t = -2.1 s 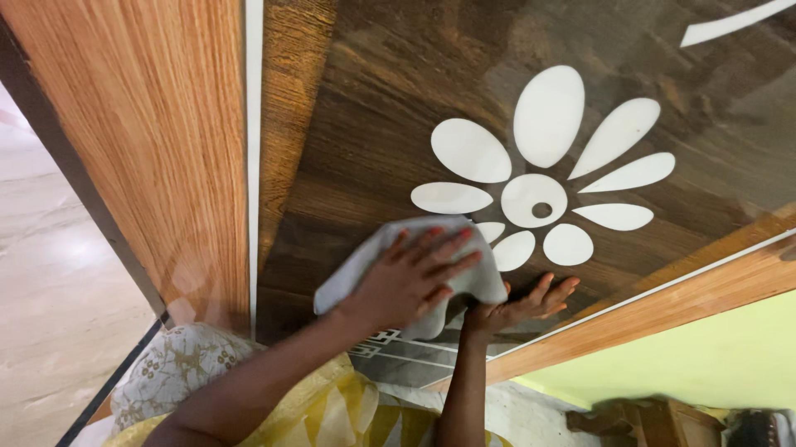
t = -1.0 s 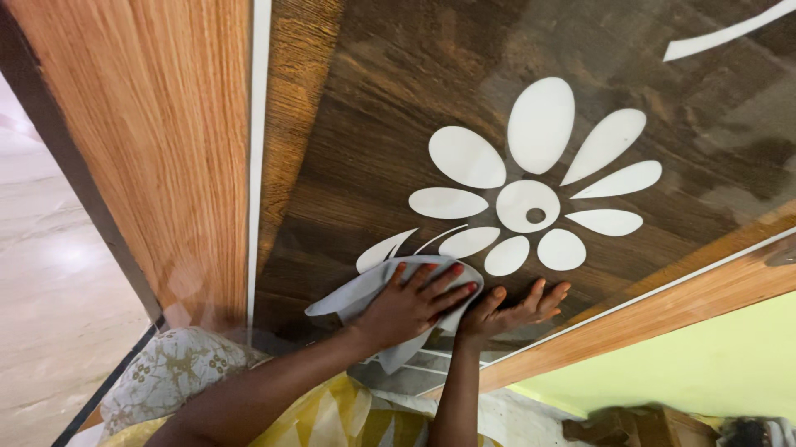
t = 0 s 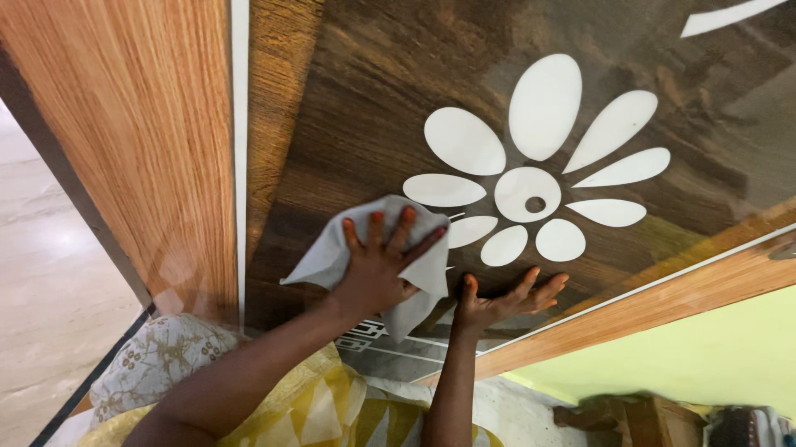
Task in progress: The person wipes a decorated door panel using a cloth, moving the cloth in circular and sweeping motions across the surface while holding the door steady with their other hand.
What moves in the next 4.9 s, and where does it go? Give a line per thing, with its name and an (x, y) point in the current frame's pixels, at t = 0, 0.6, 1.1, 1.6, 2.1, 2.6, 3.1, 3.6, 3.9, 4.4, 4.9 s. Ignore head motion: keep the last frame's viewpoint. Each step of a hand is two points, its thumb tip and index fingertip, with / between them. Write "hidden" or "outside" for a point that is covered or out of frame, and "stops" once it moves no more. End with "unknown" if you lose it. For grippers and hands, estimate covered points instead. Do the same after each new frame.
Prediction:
grey cleaning cloth: (379, 258) (403, 283) (289, 189) (359, 243) (398, 296) (301, 187) (376, 243) (399, 265) (308, 187) (330, 218) (393, 265)
left hand: (428, 280)/(439, 232) (436, 298)/(465, 269) (363, 186)/(303, 112) (413, 253)/(401, 204) (431, 311)/(460, 277) (366, 205)/(326, 132) (428, 268)/(430, 216) (451, 284)/(471, 253) (377, 212)/(341, 142) (391, 222)/(353, 163) (438, 291)/(456, 256)

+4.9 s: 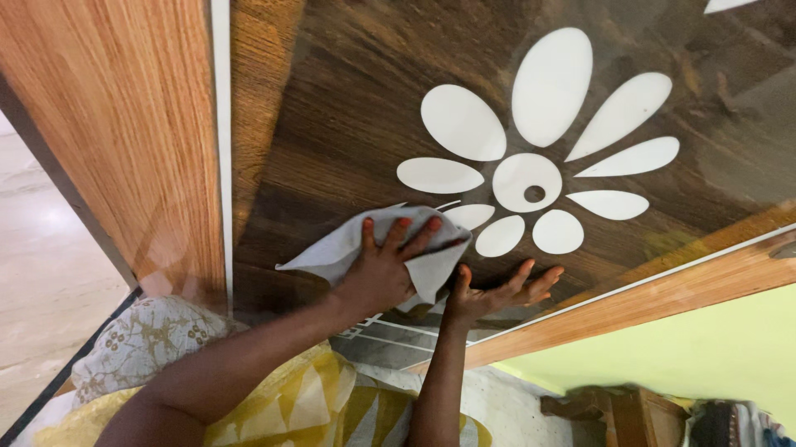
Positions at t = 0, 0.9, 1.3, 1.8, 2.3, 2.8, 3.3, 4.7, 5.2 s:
grey cleaning cloth: (386, 252) (328, 191) (275, 174) (341, 218) (389, 266) (346, 205) (293, 187) (289, 174) (393, 250)
left hand: (431, 279)/(450, 243) (387, 212)/(369, 143) (342, 169)/(276, 99) (393, 228)/(361, 169) (417, 293)/(445, 265) (397, 239)/(401, 176) (360, 200)/(326, 135) (358, 176)/(306, 103) (441, 303)/(466, 252)
right hand: (463, 269)/(534, 262) (460, 268)/(530, 261) (460, 271)/(530, 262) (462, 269)/(531, 261) (464, 271)/(533, 262) (463, 271)/(533, 264) (461, 271)/(532, 263) (459, 271)/(529, 263) (451, 346)/(457, 292)

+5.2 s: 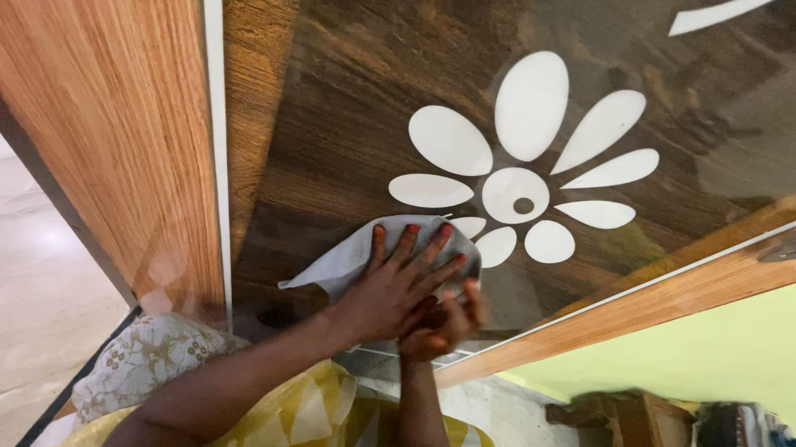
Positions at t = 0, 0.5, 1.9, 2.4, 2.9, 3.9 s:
grey cleaning cloth: (392, 258) (379, 259) (482, 279) (463, 277) (459, 287) (431, 278)
left hand: (440, 310)/(463, 259) (442, 305)/(452, 244) (400, 247)/(392, 179) (403, 246)/(398, 182) (404, 244)/(398, 183) (393, 236)/(391, 175)
right hand: (451, 352)/(455, 299) (455, 289)/(503, 273) (473, 279)/(513, 249) (467, 266)/(505, 255) (419, 269)/(455, 253) (399, 259)/(441, 244)

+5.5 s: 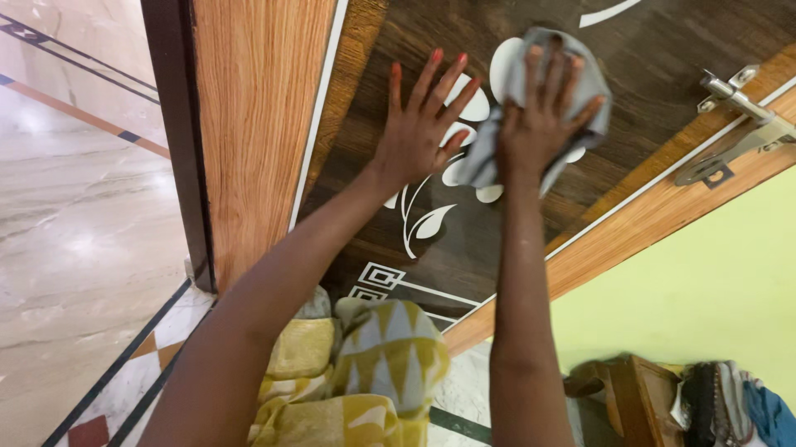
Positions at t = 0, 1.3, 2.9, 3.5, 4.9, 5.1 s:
grey cleaning cloth: (541, 112) hidden (480, 85) (604, 124) (613, 128) (620, 129)
left hand: (468, 130)/(473, 79) (457, 115)/(456, 64) (442, 104)/(427, 55) (452, 100)/(440, 58) (465, 109)/(466, 57) (470, 109)/(470, 57)

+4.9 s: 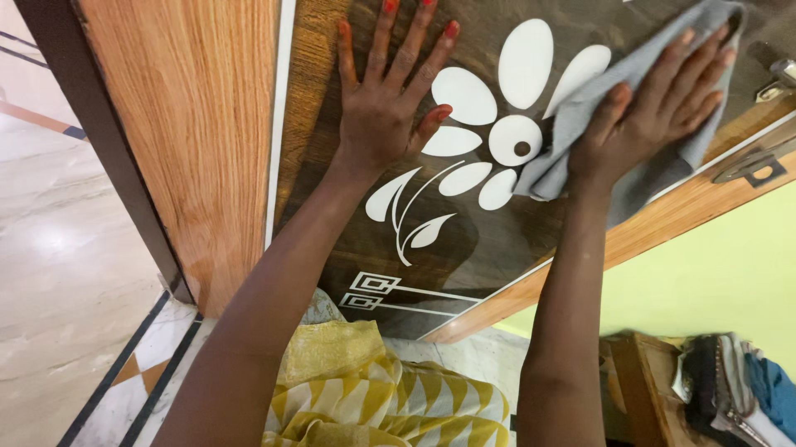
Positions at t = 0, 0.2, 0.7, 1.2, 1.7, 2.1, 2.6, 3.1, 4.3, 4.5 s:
grey cleaning cloth: (634, 118) (641, 117) (509, 110) (445, 183) (431, 221) (484, 183) (591, 106) (643, 145) (435, 207) (451, 200)
left hand: (455, 104)/(454, 35) (460, 103)/(459, 35) (466, 104)/(456, 30) (453, 106)/(453, 38) (451, 104)/(454, 38) (438, 104)/(416, 26) (436, 87)/(431, 31) (427, 81)/(429, 29) (451, 94)/(447, 37) (451, 96)/(447, 40)
right hand: (620, 84)/(674, 34) (634, 99)/(692, 54) (463, 89)/(494, 39) (399, 172)/(409, 145) (397, 199)/(392, 179) unknown

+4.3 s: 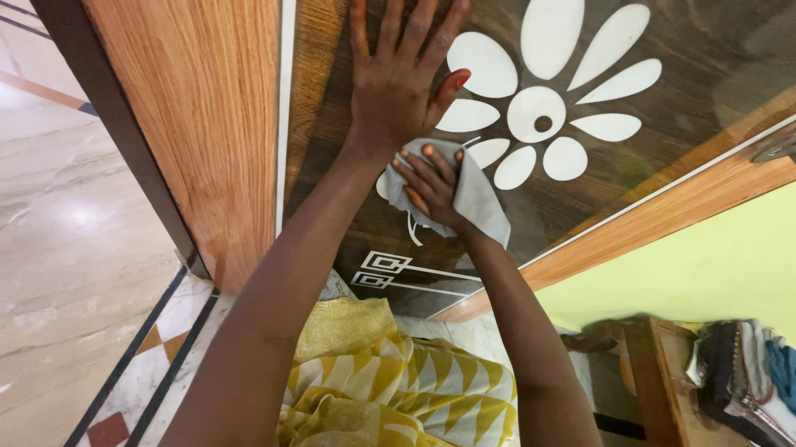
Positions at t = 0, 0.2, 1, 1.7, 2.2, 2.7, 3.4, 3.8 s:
grey cleaning cloth: (448, 190) (465, 183) (635, 87) (680, 136) (622, 106) (494, 50) (649, 102) (588, 147)
left hand: (466, 69)/(463, 6) (466, 71)/(463, 9) (455, 61)/outside (450, 59)/(459, 4) (468, 68)/outside (432, 65)/outside (442, 55)/outside (445, 55)/outside
right hand: (407, 183)/(396, 161) (429, 179)/(422, 153) (622, 58)/(673, 2) (683, 116)/(753, 82) (617, 90)/(678, 55) outside (644, 81)/(689, 29) (584, 134)/(628, 94)

